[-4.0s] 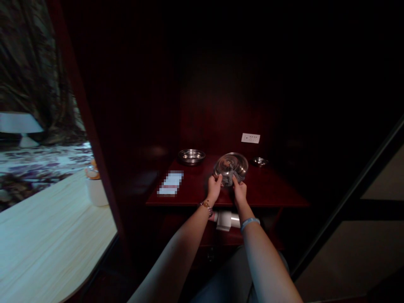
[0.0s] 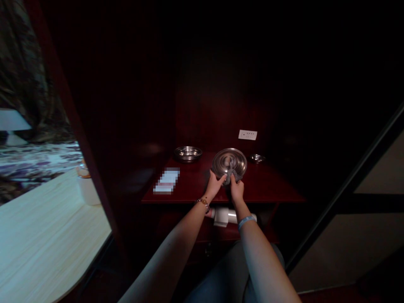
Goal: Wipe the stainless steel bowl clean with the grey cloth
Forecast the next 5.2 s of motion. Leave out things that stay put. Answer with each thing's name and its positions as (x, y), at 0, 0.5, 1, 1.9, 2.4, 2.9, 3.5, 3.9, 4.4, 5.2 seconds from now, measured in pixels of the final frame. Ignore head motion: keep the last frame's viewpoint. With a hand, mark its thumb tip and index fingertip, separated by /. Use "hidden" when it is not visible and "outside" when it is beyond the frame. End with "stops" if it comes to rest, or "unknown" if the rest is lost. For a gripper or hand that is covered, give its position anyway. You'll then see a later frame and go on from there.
left hand: (227, 176)/(220, 170) (222, 173)/(219, 174) (219, 170)/(216, 172) (225, 175)/(223, 178) (218, 170)/(218, 172) (227, 176)/(225, 174) (223, 175)/(225, 173) (220, 173)/(223, 177) (224, 175)/(224, 175) (220, 172)/(222, 178)

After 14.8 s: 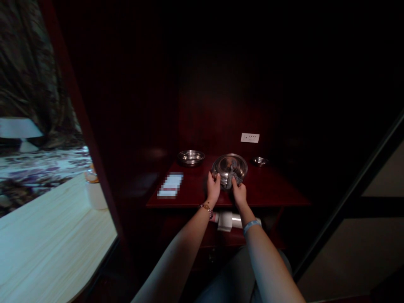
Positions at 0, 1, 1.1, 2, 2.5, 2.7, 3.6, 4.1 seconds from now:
left hand: (220, 174)/(218, 172) (223, 177)/(221, 178) (223, 177)/(221, 178) (229, 179)/(227, 180) (223, 175)/(224, 182) (219, 173)/(220, 179) (226, 177)/(224, 178) (220, 175)/(218, 173)

